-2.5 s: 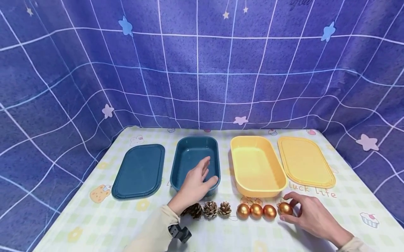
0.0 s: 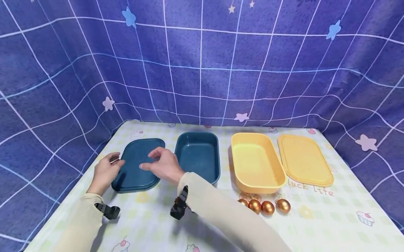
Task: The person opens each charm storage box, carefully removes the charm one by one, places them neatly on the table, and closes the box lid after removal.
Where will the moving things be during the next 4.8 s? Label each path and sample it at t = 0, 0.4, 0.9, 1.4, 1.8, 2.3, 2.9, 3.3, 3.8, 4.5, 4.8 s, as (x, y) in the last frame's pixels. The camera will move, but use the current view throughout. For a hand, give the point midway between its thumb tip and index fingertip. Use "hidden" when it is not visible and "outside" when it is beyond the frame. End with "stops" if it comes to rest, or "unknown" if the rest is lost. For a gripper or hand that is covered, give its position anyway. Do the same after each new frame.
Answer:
dark teal box lid: (139, 165) (139, 165) (139, 164) (137, 164) (136, 159) (130, 148) (135, 127) (145, 133) (172, 141) (196, 153) (197, 157)
left hand: (118, 157) (113, 160) (114, 164) (112, 165) (110, 160) (99, 147) (102, 135) (117, 135) (149, 138) (183, 150) (183, 152)
right hand: (140, 162) (140, 162) (142, 164) (137, 164) (138, 157) (148, 137) (149, 123) (157, 123) (180, 130) (200, 142) (202, 145)

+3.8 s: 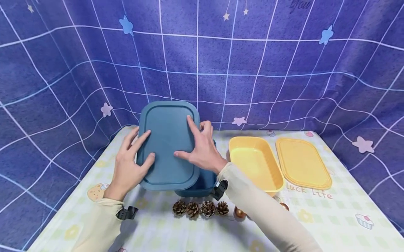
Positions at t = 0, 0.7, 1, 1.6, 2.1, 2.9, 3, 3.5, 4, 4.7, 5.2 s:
dark teal box lid: (169, 144) (193, 157) (194, 160) stops
left hand: (147, 142) (180, 154) (181, 155) (181, 157) (181, 158) (180, 158) (182, 155) (218, 146) (246, 147) (275, 145) (293, 150)
right hand: (177, 134) (198, 146) (199, 149) (200, 152) (200, 153) (202, 149) (204, 149) (229, 142) (263, 138) (295, 144) (310, 158)

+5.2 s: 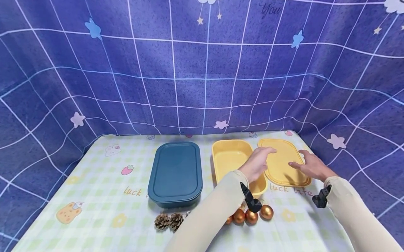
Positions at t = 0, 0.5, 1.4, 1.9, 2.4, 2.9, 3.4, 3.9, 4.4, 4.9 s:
yellow box lid: (283, 162) (283, 162) (282, 161) (283, 160) (286, 155) (289, 151) (296, 138) (293, 129) (260, 146) (235, 165)
left hand: (274, 151) (276, 160) (282, 170) unknown
right hand: (290, 157) (294, 162) (293, 164) (297, 160) (305, 153) (315, 145) (329, 133) (316, 123) (279, 133) (248, 151)

